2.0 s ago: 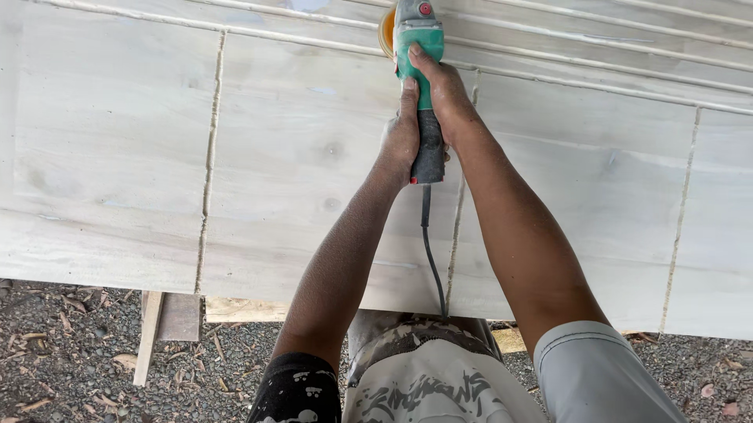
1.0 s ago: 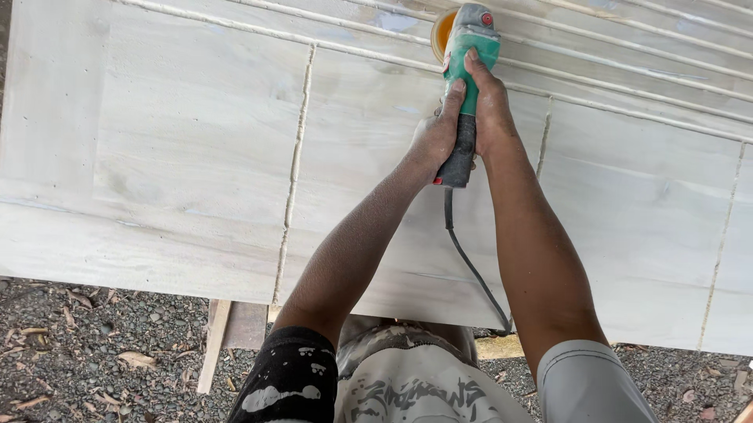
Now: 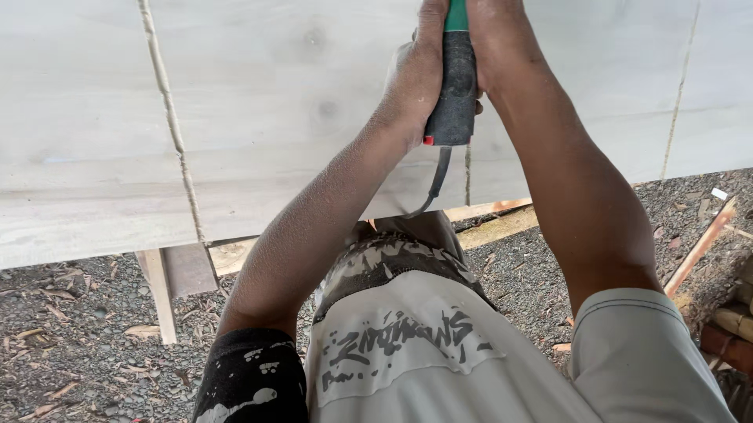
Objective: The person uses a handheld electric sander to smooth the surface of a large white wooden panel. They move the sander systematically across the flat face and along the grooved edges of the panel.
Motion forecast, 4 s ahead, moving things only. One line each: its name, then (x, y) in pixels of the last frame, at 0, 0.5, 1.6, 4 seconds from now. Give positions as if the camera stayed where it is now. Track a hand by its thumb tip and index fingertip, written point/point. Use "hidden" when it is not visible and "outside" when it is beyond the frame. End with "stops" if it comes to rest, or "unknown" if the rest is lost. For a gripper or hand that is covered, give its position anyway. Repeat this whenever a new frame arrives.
green corded electric sander: (456, 24) (496, 136) outside hidden
left hand: outside/(469, 54) (488, 142)/(475, 175) outside outside
right hand: outside/(454, 3) (557, 99)/(459, 70) outside unknown

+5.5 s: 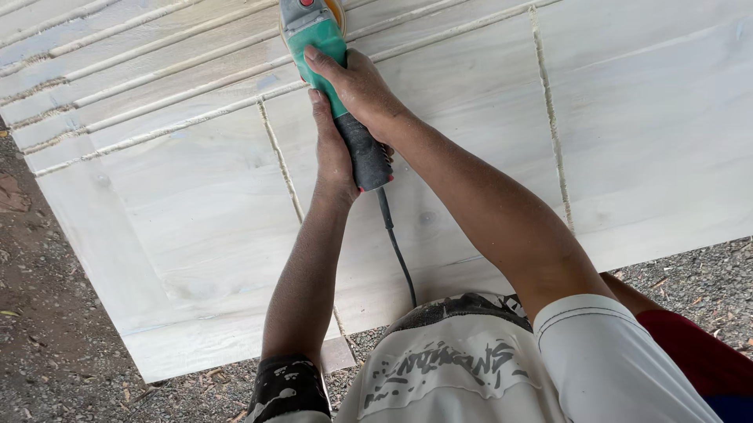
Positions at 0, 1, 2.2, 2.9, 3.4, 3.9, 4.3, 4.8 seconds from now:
green corded electric sander: (332, 85) (308, 65) (281, 84) (308, 87) (295, 89) (240, 118) (325, 110) (356, 108)
left hand: (312, 97)/(374, 113) (289, 104)/(309, 88) (254, 118)/(286, 105) (286, 110)/(321, 105) (273, 113)/(315, 110) (225, 147)/(272, 132) (303, 128)/(364, 146) (335, 120)/(386, 144)
right hand: (312, 56)/(321, 73) (288, 56)/(288, 85) (253, 73)/(267, 104) (293, 65)/(301, 84) (277, 71)/(291, 83) (215, 108)/(242, 118) (304, 90)/(317, 97) (339, 79)/(336, 93)

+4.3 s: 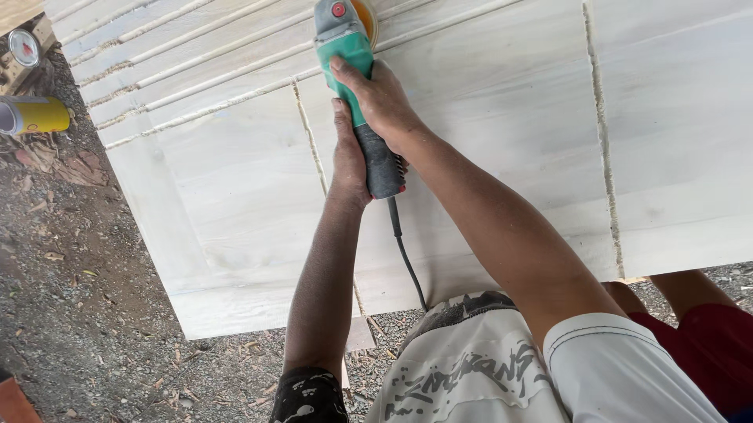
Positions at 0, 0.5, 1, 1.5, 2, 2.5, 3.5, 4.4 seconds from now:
green corded electric sander: (355, 88) (386, 86) (273, 131) (183, 153) (155, 145) (173, 133) (288, 81) (231, 127)
left hand: (332, 105)/(394, 125) (364, 96)/(416, 123) (251, 146)/(314, 149) (161, 169)/(224, 156) (119, 167)/(183, 154) (146, 152)/(207, 138) (267, 94)/(329, 100) (213, 142)/(275, 131)
right hand: (335, 66)/(350, 76) (369, 54)/(368, 71) (241, 113)/(263, 121) (146, 144)/(178, 146) (130, 124)/(162, 128) (145, 120)/(177, 114) (255, 57)/(276, 73) (194, 113)/(222, 124)

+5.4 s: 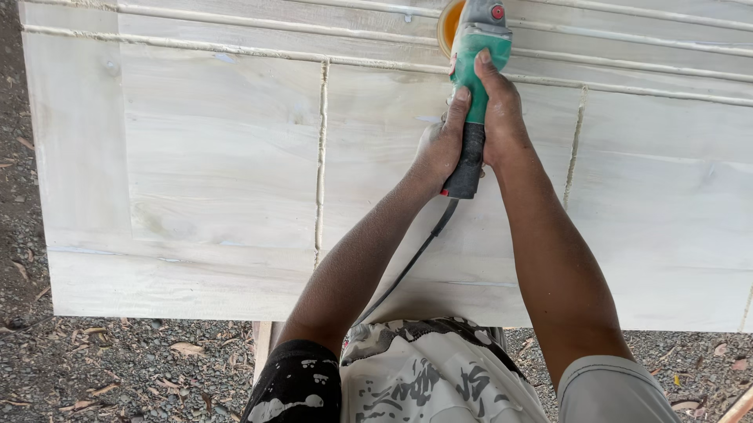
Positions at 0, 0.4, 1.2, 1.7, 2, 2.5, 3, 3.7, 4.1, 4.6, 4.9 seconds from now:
green corded electric sander: (476, 92) (415, 99) (459, 126) (517, 136) (413, 133) (488, 158) (534, 251) (324, 348) (85, 420) (145, 273) (95, 162)
left hand: (461, 90)/(479, 132) (396, 100)/(426, 142) (442, 126)/(469, 162) (503, 132)/(511, 167) (396, 136)/(432, 171) (472, 159)/(490, 195) (537, 295)/(521, 275) outside outside outside outside
right hand: (486, 53)/(456, 70) (417, 62)/(394, 77) (463, 91)/(437, 103) (534, 102)/(497, 109) (417, 102)/(397, 112) (501, 132)/(470, 135) (525, 244)/(513, 221) (305, 365)/(300, 315) outside/(45, 369) (97, 259)/(125, 233) (69, 142)/(92, 132)

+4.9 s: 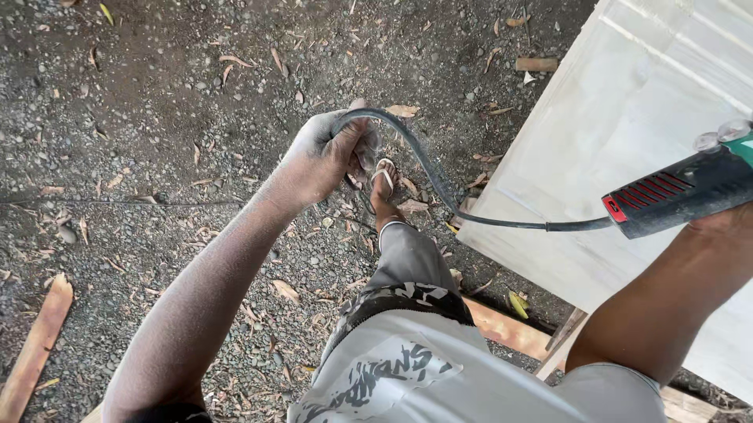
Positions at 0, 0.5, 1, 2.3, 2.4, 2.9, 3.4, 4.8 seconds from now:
green corded electric sander: (718, 174) outside outside outside outside outside outside outside
left hand: (359, 117)/(366, 155) (387, 55)/(393, 36) outside outside outside outside outside outside

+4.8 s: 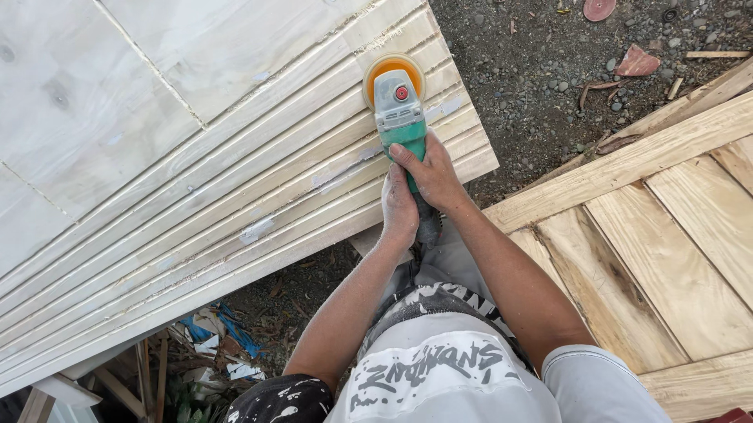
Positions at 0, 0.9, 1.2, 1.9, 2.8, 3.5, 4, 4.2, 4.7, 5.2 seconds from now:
green corded electric sander: (405, 143) (420, 103) (444, 104) (398, 116) (375, 107) (344, 141) (411, 120) (380, 155) (291, 220) (348, 200)
left hand: (391, 164)/(412, 157) (420, 123)/(431, 132) (436, 103)/(450, 120) (384, 140)/(406, 131) (364, 128)/(392, 127) (334, 164)/(365, 150) (403, 141)/(416, 147) (376, 176)/(391, 175) (292, 240)/(320, 219) (345, 224)/(366, 206)
right hand: (393, 146)/(402, 135) (411, 106)/(411, 97) (444, 78)/(429, 80) (383, 121)/(390, 115) (357, 108)/(366, 104) (329, 147)/(342, 138) (395, 122)/(396, 118) (360, 162)/(363, 156) (275, 232)/(285, 216) (335, 215)/(344, 197)

